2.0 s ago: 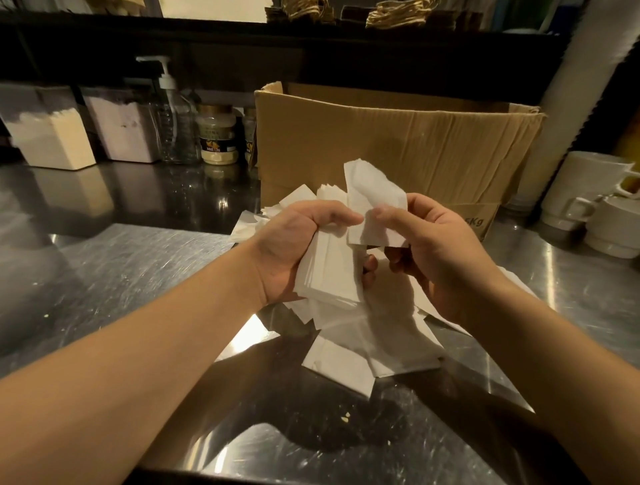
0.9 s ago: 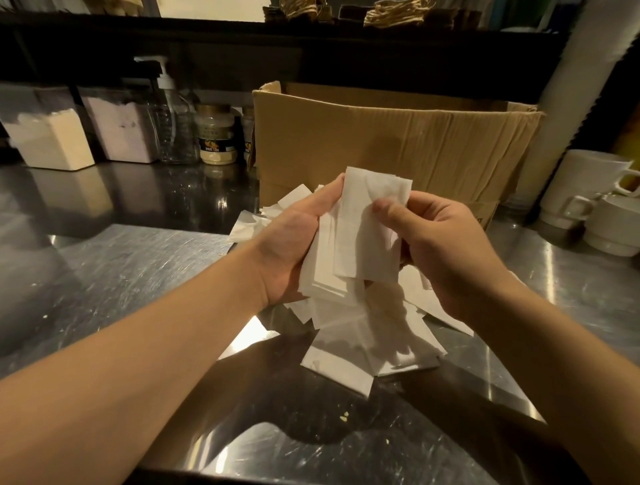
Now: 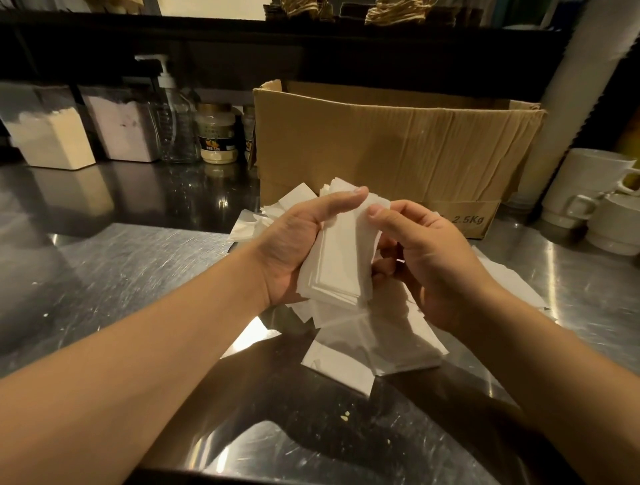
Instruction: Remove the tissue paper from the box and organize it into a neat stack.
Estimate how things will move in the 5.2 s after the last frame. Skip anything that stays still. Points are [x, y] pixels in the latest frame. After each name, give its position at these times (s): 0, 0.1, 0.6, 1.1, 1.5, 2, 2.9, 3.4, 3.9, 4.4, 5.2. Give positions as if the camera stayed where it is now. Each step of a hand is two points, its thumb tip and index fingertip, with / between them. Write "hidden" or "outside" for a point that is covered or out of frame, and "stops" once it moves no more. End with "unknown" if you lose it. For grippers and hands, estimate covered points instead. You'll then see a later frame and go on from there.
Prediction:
stack of folded white tissues: [338, 250] [338, 250] [326, 227] [321, 225] [322, 226] [322, 227] [321, 227] [322, 226] [322, 232] [319, 257] [323, 247]
folded white tissue: [404, 336] [404, 336] [404, 336] [404, 336] [393, 331] [383, 308] [368, 340] [358, 300] [359, 239] [360, 241] [350, 246]
left hand: [369, 200]/[391, 220] [367, 204]/[392, 223] [343, 184]/[365, 200] [334, 184]/[353, 195] [335, 185]/[352, 197] [336, 186]/[352, 197] [336, 187]/[350, 198] [341, 189]/[353, 199] [354, 202]/[381, 218] [349, 181]/[389, 211] [346, 185]/[377, 210]
right hand: [369, 208]/[367, 222] [368, 212]/[364, 225] [374, 217]/[370, 238] [375, 374]/[361, 336] [371, 356]/[362, 342] [358, 327]/[337, 314] [373, 358]/[363, 336] [373, 295]/[352, 276] [408, 205]/[395, 200] [387, 204]/[382, 198] [384, 208]/[375, 215]

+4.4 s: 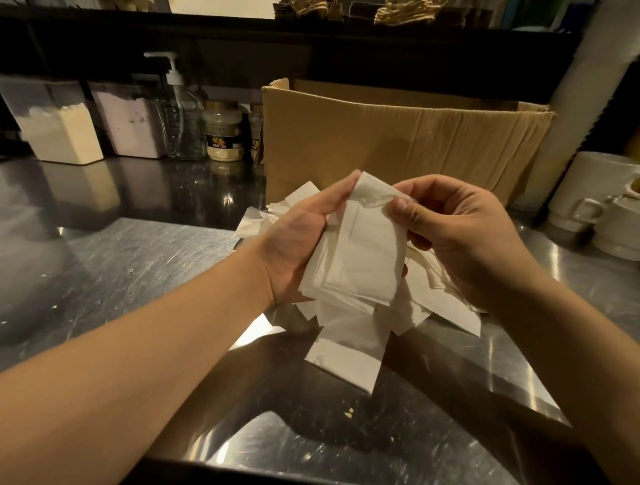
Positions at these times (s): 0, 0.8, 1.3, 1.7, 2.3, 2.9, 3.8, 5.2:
stack of folded white tissues: [325, 255] [330, 245] [335, 250] [347, 247] [347, 248] [331, 223] [319, 214] [320, 218]
small bunch of folded white tissues: [349, 352] [349, 352] [349, 352] [349, 352] [349, 352] [349, 352] [349, 352] [324, 339]
left hand: [357, 179]/[396, 210] [353, 184]/[384, 209] [346, 168]/[387, 209] [374, 213]/[390, 218] [364, 214]/[378, 210] [347, 191]/[367, 196] [329, 177]/[349, 184] [332, 182]/[349, 187]
right hand: [395, 204]/[389, 197] [392, 207]/[382, 214] [386, 209]/[378, 215] [379, 205]/[388, 182] [333, 311]/[352, 170] [376, 215]/[387, 209] [348, 320]/[332, 301] [330, 355]/[334, 331]

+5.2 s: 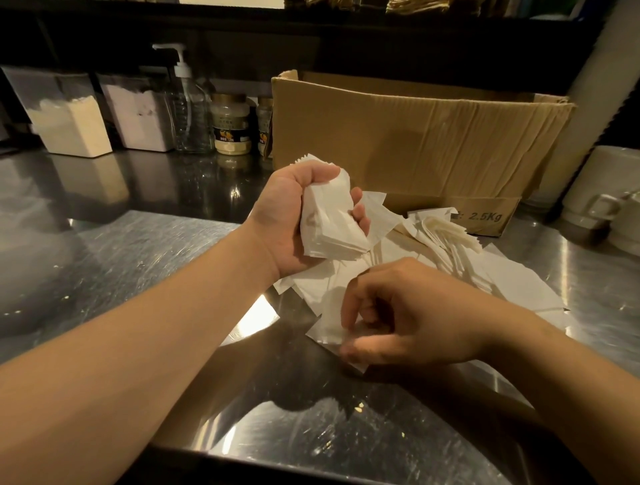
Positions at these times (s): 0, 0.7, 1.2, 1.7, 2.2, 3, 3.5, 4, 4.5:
stack of folded white tissues: [330, 211] [330, 211] [337, 216] [337, 244] [339, 252] [349, 244] [354, 251] [358, 249] [361, 247]
small bunch of folded white tissues: [338, 333] [349, 309] [390, 275] [387, 254] [390, 252] [407, 235] [381, 249] hidden hidden
left hand: [343, 175]/[360, 181] [343, 175]/[361, 183] [360, 185]/[380, 193] [378, 200]/[399, 215] [374, 170]/[409, 210] [363, 171]/[397, 207] [367, 169]/[399, 202] [387, 205]/[404, 211] [382, 206]/[395, 205]
right hand: [341, 349]/[344, 325] [345, 319]/[331, 306] [410, 218]/[398, 225] [402, 204]/[390, 210] [402, 208]/[394, 192] [438, 191]/[440, 197] [402, 210]/[399, 219] [370, 249]/[386, 170] [342, 311]/[369, 161]

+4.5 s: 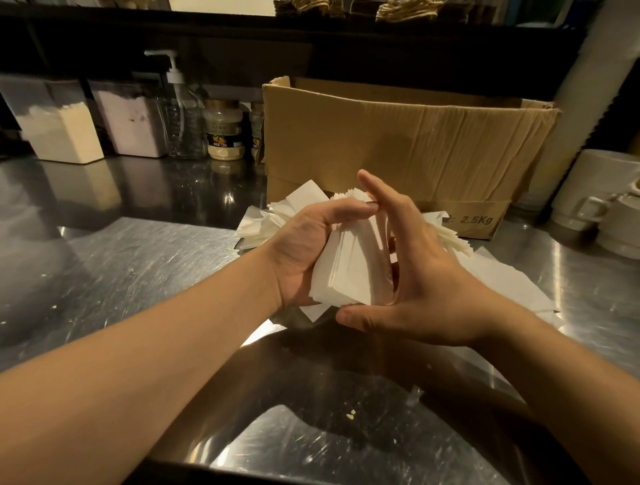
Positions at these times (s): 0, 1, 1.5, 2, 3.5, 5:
stack of folded white tissues: [351, 253] [322, 210] [304, 190] [306, 194] [293, 182] [299, 190]
loose pile of white tissues: [411, 308] [411, 308] [327, 270] [336, 284] stops
small bunch of folded white tissues: hidden hidden hidden hidden [350, 322] [374, 346]
left hand: [371, 211]/[385, 210] [329, 166]/[359, 179] [302, 142]/[337, 154] [304, 147]/[335, 160] [283, 133]/[313, 143] [293, 144]/[321, 156]
right hand: [332, 317]/[358, 168] [376, 231]/[379, 219] [322, 289]/[301, 227] [359, 285]/[339, 272] [378, 212]/[384, 195] [334, 283]/[328, 291]

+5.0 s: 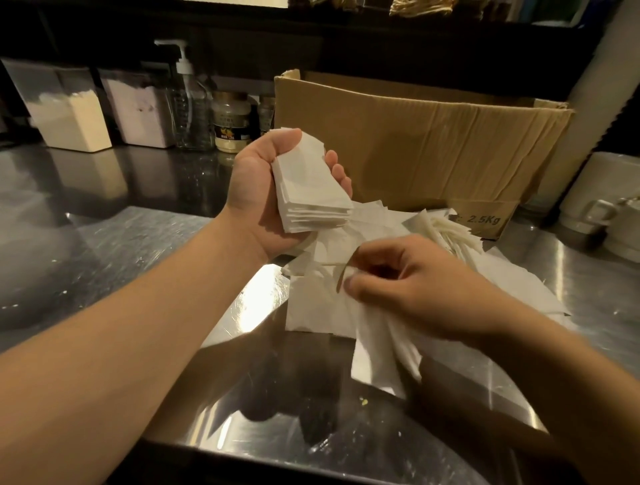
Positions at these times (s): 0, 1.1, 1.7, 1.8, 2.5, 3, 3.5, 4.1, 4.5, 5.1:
stack of folded white tissues: [309, 184] [311, 184] [313, 186] [313, 186] [316, 189] [328, 207] [338, 228] [344, 248] [360, 246] [359, 241]
small bunch of folded white tissues: [380, 340] [404, 310] [405, 312] [402, 303] [404, 298] [397, 265] [375, 252] [383, 259] [377, 257] hidden
left hand: [305, 137]/[332, 150] [308, 138]/[334, 150] [311, 140]/[338, 151] [312, 139]/[339, 150] [318, 142]/[350, 156] [349, 173]/[379, 184] [374, 195]/[395, 213] [378, 185]/[417, 216] [382, 209]/[410, 211] [382, 209]/[402, 206]
right hand: [342, 277]/[336, 285] [378, 275]/[370, 247] [380, 273]/[381, 264] [386, 263]/[381, 254] [381, 263]/[375, 257] [423, 214]/[425, 217] [406, 209]/[398, 205] [398, 215]/[393, 202] [405, 191]/[405, 168] [353, 298]/[372, 158]

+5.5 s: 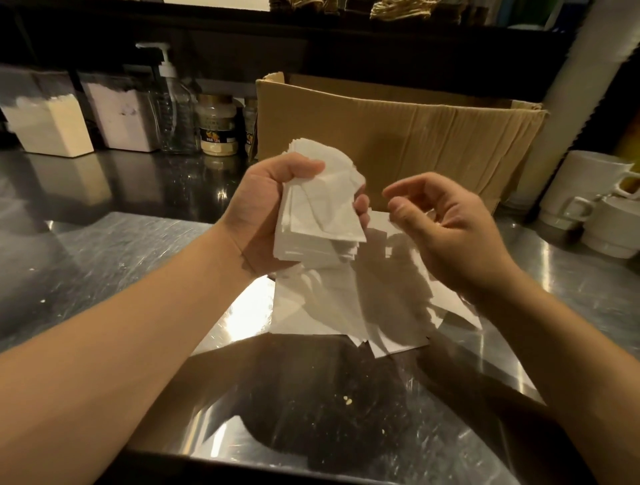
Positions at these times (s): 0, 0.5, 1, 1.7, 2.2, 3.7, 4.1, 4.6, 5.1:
stack of folded white tissues: [320, 204] [302, 186] [296, 182] [297, 181] [298, 184] [302, 192] [303, 194] [304, 196] [314, 218]
small bunch of folded white tissues: [393, 312] [393, 312] [393, 312] [393, 312] [398, 331] [404, 331] [410, 340] [409, 336] [365, 238]
left hand: [323, 171]/[364, 177] [301, 149]/[343, 156] [293, 140]/[330, 149] [292, 139]/[329, 148] [295, 142]/[331, 151] [301, 152]/[335, 158] [303, 154]/[337, 160] [308, 158]/[338, 165] [337, 192]/[366, 201]
right hand: [388, 206]/[383, 198] [360, 285]/[352, 261] [351, 242]/[339, 238] [356, 199]/[334, 224] [329, 272]/[330, 254] [391, 283]/[384, 285] [388, 325]/[364, 288] [399, 300]/[384, 292] [409, 221]/[398, 209]

